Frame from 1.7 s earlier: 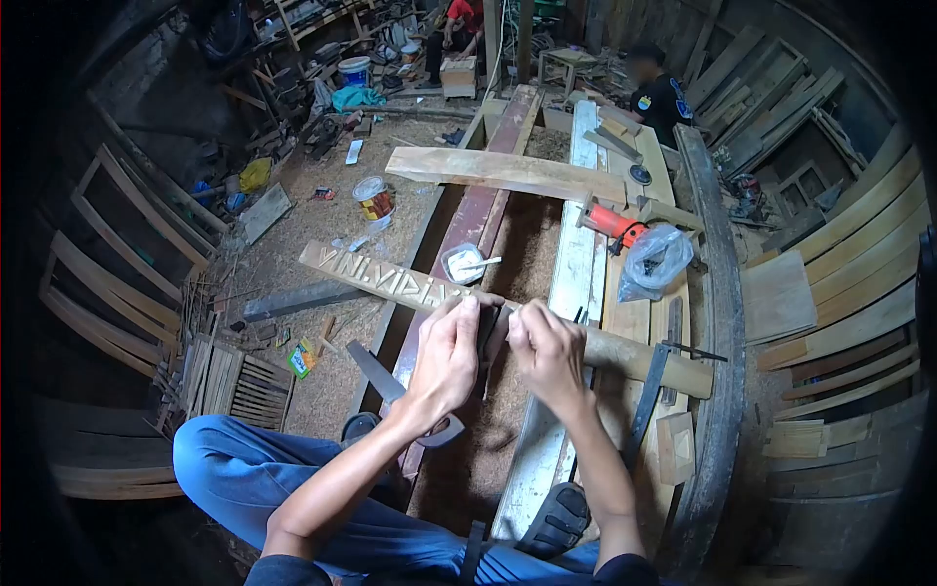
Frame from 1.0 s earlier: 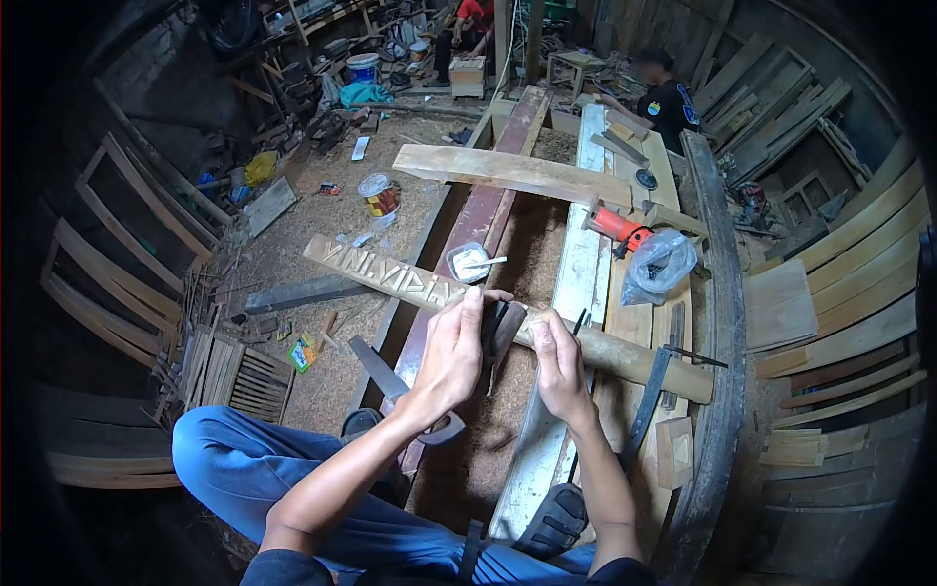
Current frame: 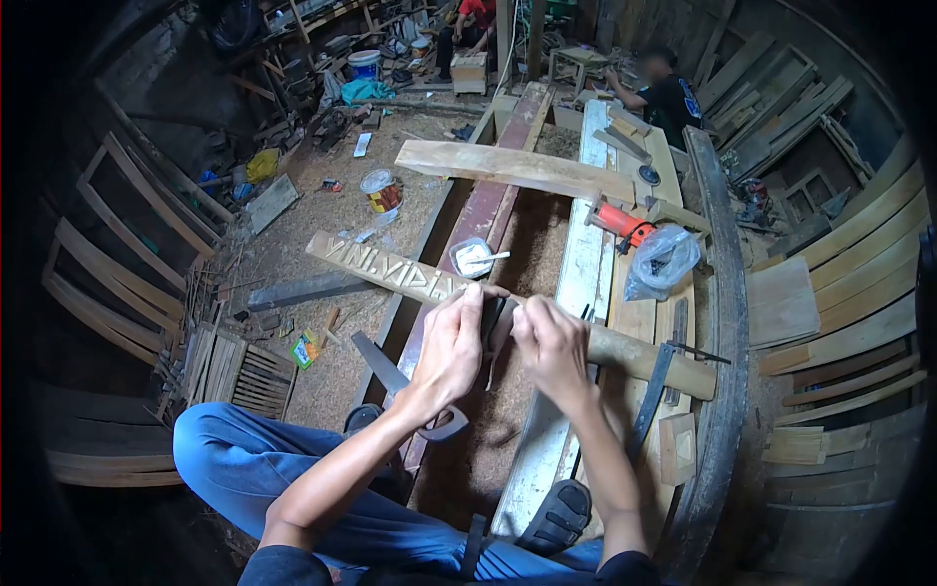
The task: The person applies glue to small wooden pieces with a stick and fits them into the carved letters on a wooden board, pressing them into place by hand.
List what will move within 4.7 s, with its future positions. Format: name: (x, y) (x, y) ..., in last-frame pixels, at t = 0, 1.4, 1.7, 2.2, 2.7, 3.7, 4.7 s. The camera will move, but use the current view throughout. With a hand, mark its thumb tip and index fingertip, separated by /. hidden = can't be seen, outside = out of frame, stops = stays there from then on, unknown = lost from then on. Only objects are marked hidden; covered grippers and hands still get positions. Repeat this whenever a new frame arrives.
dark sanding block with sandpaper: (493, 322) (499, 324) (497, 324) (498, 325) (494, 325) (496, 322) (515, 319)
left hand: (472, 281)/(492, 297) (480, 285)/(496, 297) (478, 282)/(501, 297) (476, 285)/(495, 293) (472, 283)/(494, 290) (477, 285)/(495, 296) (493, 286)/(518, 283)
right hand: (518, 307)/(529, 320) (521, 314)/(525, 322) (514, 324)/(523, 333) (509, 332)/(518, 338) (504, 333)/(515, 341) (504, 332)/(517, 341) (557, 343)/(536, 359)

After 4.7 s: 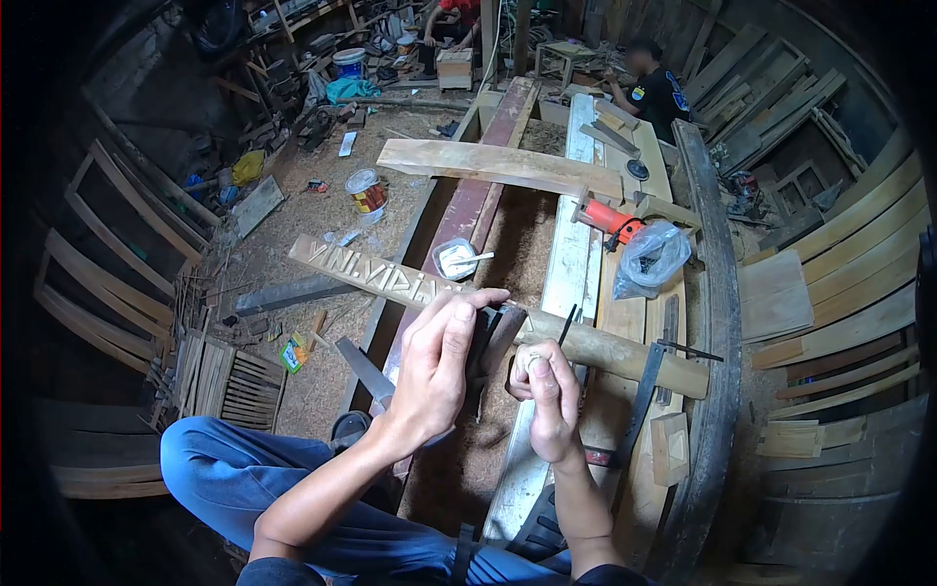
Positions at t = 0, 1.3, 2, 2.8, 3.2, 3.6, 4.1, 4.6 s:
small pale wooden piece: (533, 356) hidden hidden (516, 341) (511, 333) (506, 331) (501, 323) (504, 322)
left hand: (465, 303)/(495, 295) (451, 304)/(475, 290) (460, 306)/(480, 286) (464, 307)/(494, 290) (466, 302)/(494, 295) (466, 301)/(489, 297) stops
right hand: (537, 358)/(516, 374) (497, 312)/(497, 332) (507, 310)/(501, 325) (520, 350)/(520, 332) (509, 341)/(519, 326) (499, 337)/(512, 330) (499, 330)/(505, 324) (496, 331)/(502, 335)

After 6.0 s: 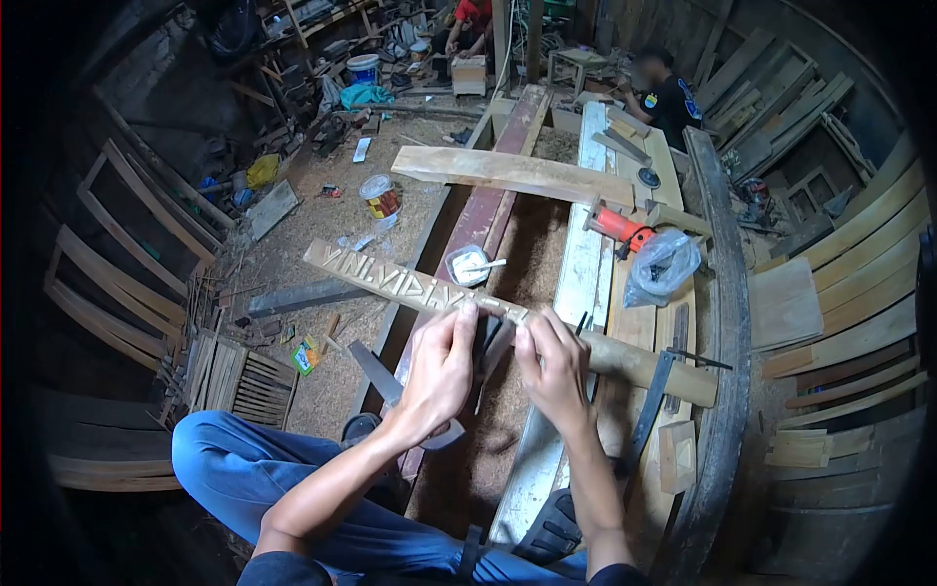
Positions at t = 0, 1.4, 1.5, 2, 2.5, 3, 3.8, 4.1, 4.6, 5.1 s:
left hand: (467, 300)/(485, 311) (455, 293)/(478, 299) (456, 296)/(477, 301) (453, 293)/(476, 295) (458, 300)/(480, 301) (476, 311)/(480, 300) (476, 310)/(480, 298) (475, 310)/(479, 302) stops
right hand: (523, 325)/(528, 330) (495, 338)/(502, 344) (501, 330)/(510, 338) (489, 350)/(496, 355) (488, 347)/(498, 355) (500, 333)/(506, 341) (494, 340)/(503, 346) (490, 344)/(502, 350) (494, 327)/(505, 333) (502, 321)/(508, 327)

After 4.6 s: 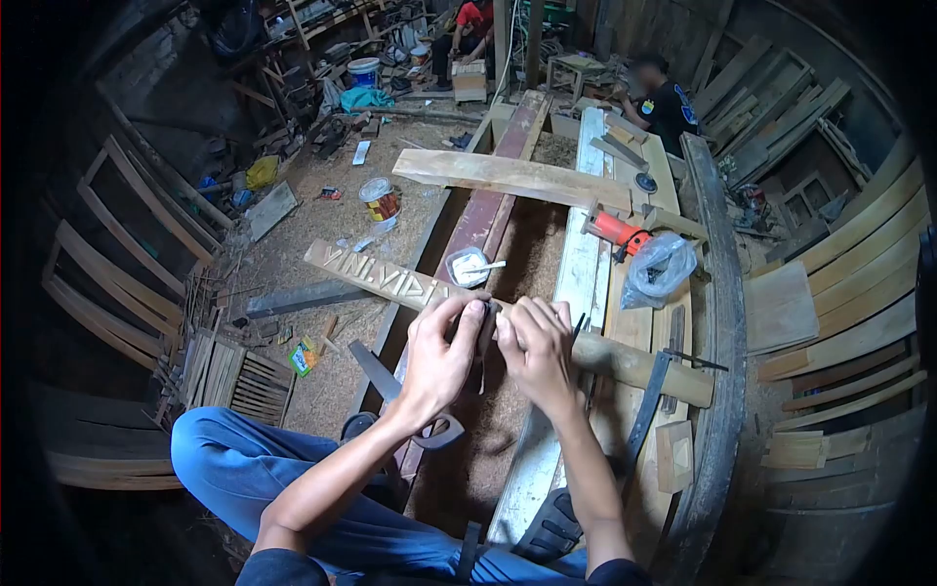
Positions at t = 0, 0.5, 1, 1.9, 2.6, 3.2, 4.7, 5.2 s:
dark sanding block with sandpaper: (483, 327) (486, 329) (480, 330) (504, 344) (504, 338) (497, 334) (495, 330) (484, 327)
small pale wooden piece: hidden hidden hidden (554, 341) (553, 345) (538, 333) (513, 322) hidden
left hand: (476, 304)/(478, 298) (478, 305)/(479, 301) (494, 308)/(494, 297) (537, 344)/(528, 302) (530, 335)/(521, 297) (513, 318)/(519, 298) (482, 301)/(491, 295) (469, 295)/(490, 297)
right hand: (498, 322)/(507, 329) (505, 316)/(510, 323) (539, 304)/(531, 311) (550, 345)/(551, 326) (545, 346)/(555, 333) (531, 342)/(542, 329) (510, 328)/(516, 316) (506, 320)/(510, 311)

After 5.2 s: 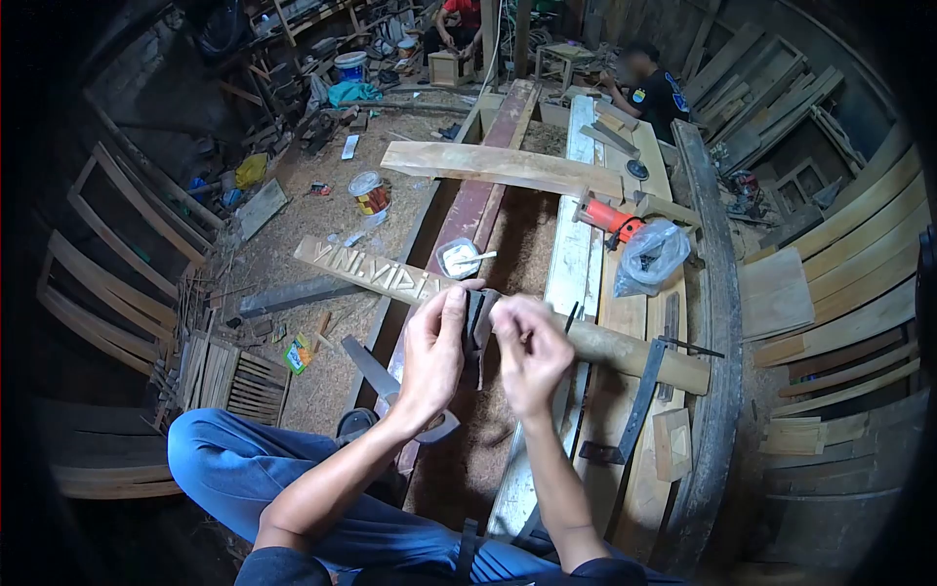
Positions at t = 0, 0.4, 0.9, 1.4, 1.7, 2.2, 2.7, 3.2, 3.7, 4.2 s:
dark sanding block with sandpaper: (474, 319) (470, 314) (474, 312) (472, 310) (491, 311) (519, 321) (433, 300) (429, 343) (425, 344) (420, 349)
small pale wooden piece: hidden hidden hidden hidden (572, 333) (541, 341) (481, 301) (472, 336) (508, 336) (525, 325)
left hand: (458, 287)/(480, 288) (451, 276)/(474, 278) (452, 280)/(476, 281) (449, 278)/(469, 280) (473, 276)/(497, 273) (504, 289)/(523, 280) (450, 302)/(434, 268) (433, 348)/(421, 325) (432, 350)/(414, 325) (507, 330)/(504, 313)
right hand: (496, 311)/(500, 302) (487, 318)/(491, 309) (488, 318)/(492, 309) (479, 334)/(484, 328) (558, 344)/(569, 328) (535, 348)/(543, 327) (479, 305)/(487, 292) (470, 339)/(474, 332) (510, 339)/(515, 332) (529, 327)/(530, 319)

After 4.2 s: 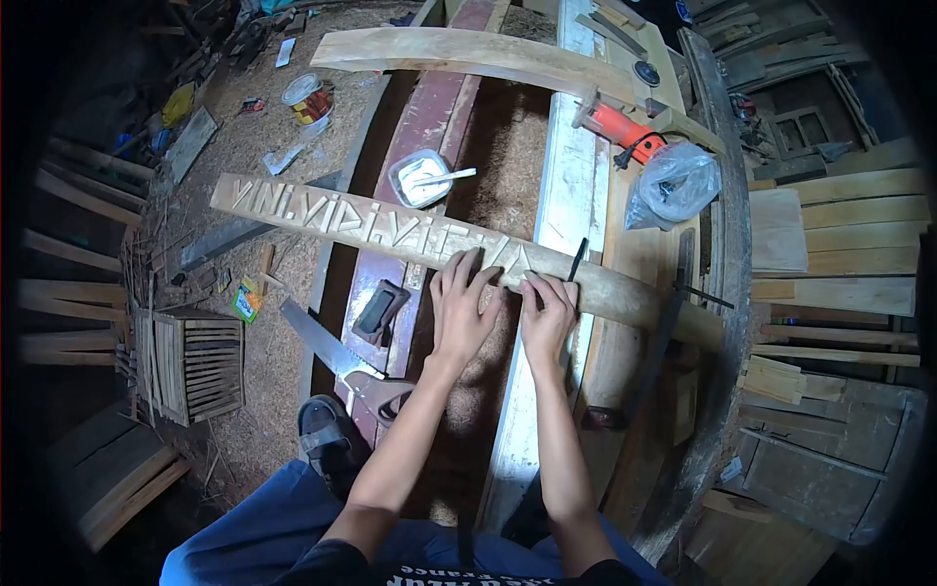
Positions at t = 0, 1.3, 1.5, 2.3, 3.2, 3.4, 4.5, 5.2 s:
right hand: (528, 280)/(529, 270) (526, 268)/(531, 257) (525, 267)/(531, 256) (523, 269)/(527, 261) (526, 268)/(536, 253) stops

